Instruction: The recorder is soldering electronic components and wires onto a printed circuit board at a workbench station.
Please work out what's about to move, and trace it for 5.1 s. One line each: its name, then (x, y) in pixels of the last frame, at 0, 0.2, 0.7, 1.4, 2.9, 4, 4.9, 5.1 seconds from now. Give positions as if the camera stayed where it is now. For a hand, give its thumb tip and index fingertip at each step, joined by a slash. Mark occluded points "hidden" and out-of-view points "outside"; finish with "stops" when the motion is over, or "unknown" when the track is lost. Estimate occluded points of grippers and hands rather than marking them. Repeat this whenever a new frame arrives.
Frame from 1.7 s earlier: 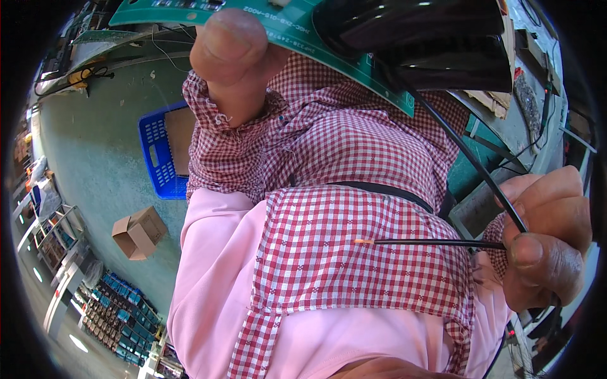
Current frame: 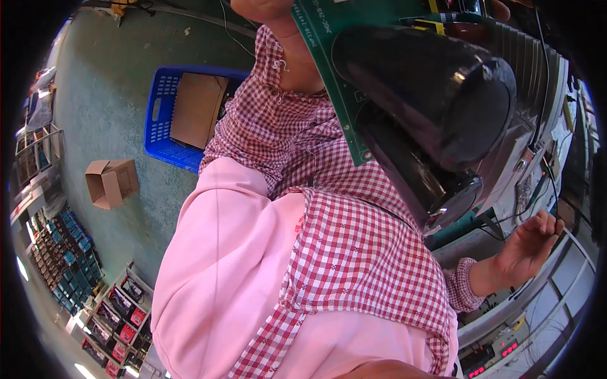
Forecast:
green circuit board with large black capacitors: (379, 47) (378, 46) (430, 22) (464, 26) stops
black wires with stripped copper ends: (552, 227) (552, 233) (563, 241) (554, 230) (557, 253) (557, 272) (543, 258) (555, 281)
left hand: (192, 32)/outside (201, 20)/outside outside (544, 152)/(578, 128) (552, 207)/(549, 198) (548, 228)/(546, 212) (560, 212)/(534, 196) (584, 161)/(560, 133)
right hand: (553, 243)/(558, 226) (555, 249)/(559, 230) (562, 261)/(572, 237) (558, 247)/(562, 218) (556, 253)/(544, 240) (554, 269)/(539, 256) (545, 269)/(543, 246) (561, 273)/(561, 236)

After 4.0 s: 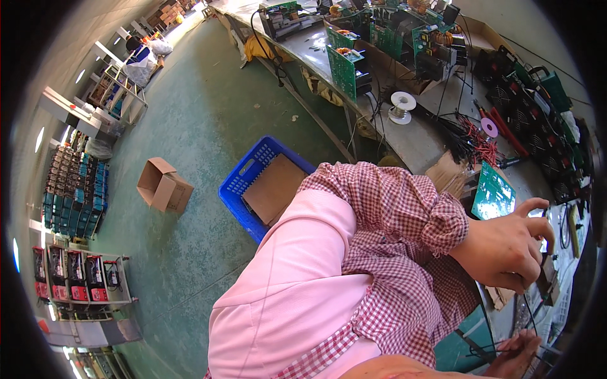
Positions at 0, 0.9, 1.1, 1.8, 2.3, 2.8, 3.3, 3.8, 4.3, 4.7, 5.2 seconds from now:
black wires with stripped copper ends: (534, 330) (526, 338) (536, 345) (533, 328) (531, 331) (529, 324) (531, 323) (531, 326) (521, 320) (521, 310) (516, 297)
left hand: (518, 294)/(517, 286) (523, 280)/(510, 282) (536, 249)/(530, 245) (491, 304)/(499, 294) (489, 297)/(507, 269) (503, 275)/(494, 297) (498, 295)/(509, 290) (487, 296)/(503, 277) (492, 297)/(487, 302) (493, 286)/(486, 295) (510, 278)/(517, 271)
right hand: (534, 337)/(522, 335) (528, 345)/(526, 330) (541, 338)/(540, 316) (546, 335)/(552, 309) (542, 336)/(548, 310) (542, 335)/(548, 309) (543, 334)/(546, 310) (545, 330)/(548, 305) (534, 327)/(525, 318) (539, 318)/(532, 306) (517, 299)/(514, 285)

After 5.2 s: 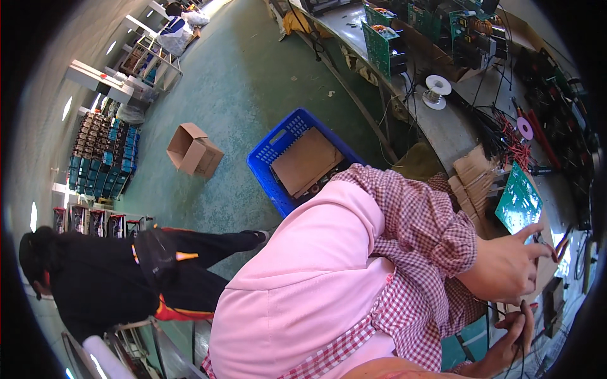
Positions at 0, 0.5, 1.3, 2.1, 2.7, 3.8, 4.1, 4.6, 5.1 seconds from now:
green circuit board with large black capacitors: (518, 199) (518, 199) (518, 199) (505, 203) (525, 202) (498, 165) (486, 169) (465, 167) (443, 165)
black wires with stripped copper ends: (522, 317) (523, 320) (519, 334) (521, 341) (520, 345) (520, 350) (518, 341) (514, 319) (512, 311)
left hand: (521, 295)/(529, 288) (502, 309)/(501, 302) (516, 278)/(527, 261) (504, 230)/(526, 185) (525, 239)/(548, 172) (451, 137)/(492, 159) (449, 134)/(502, 155) (443, 200)/(462, 177) (418, 168)/(420, 150)
right hand: (522, 320)/(522, 303) (520, 311)/(520, 306) (517, 321)/(521, 313) (523, 341)/(526, 328) (537, 336)/(532, 326) (526, 365)/(535, 343) (515, 364)/(528, 335) (511, 346)/(525, 313) (508, 336)/(520, 304)

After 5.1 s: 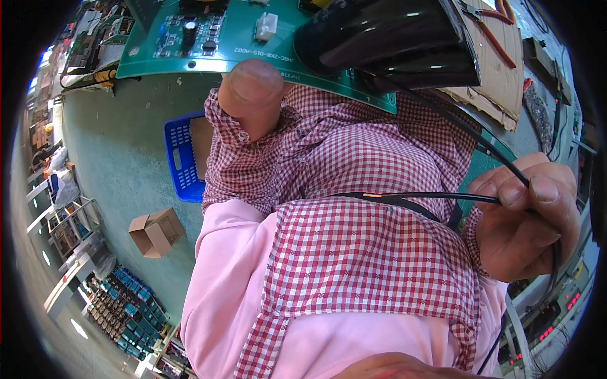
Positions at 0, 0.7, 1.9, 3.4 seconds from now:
green circuit board with large black capacitors: (285, 38) (284, 45) (290, 48) (358, 35)
black wires with stripped copper ends: (526, 188) (520, 192) (545, 154) (540, 111)
left hand: (264, 68)/(245, 54) (179, 67)/(176, 69) (235, 64)/(257, 57) (257, 61)/(302, 28)
right hand: (540, 244)/(538, 172) (535, 246)/(527, 172) (567, 194)/(549, 127) (530, 73)/(493, 17)

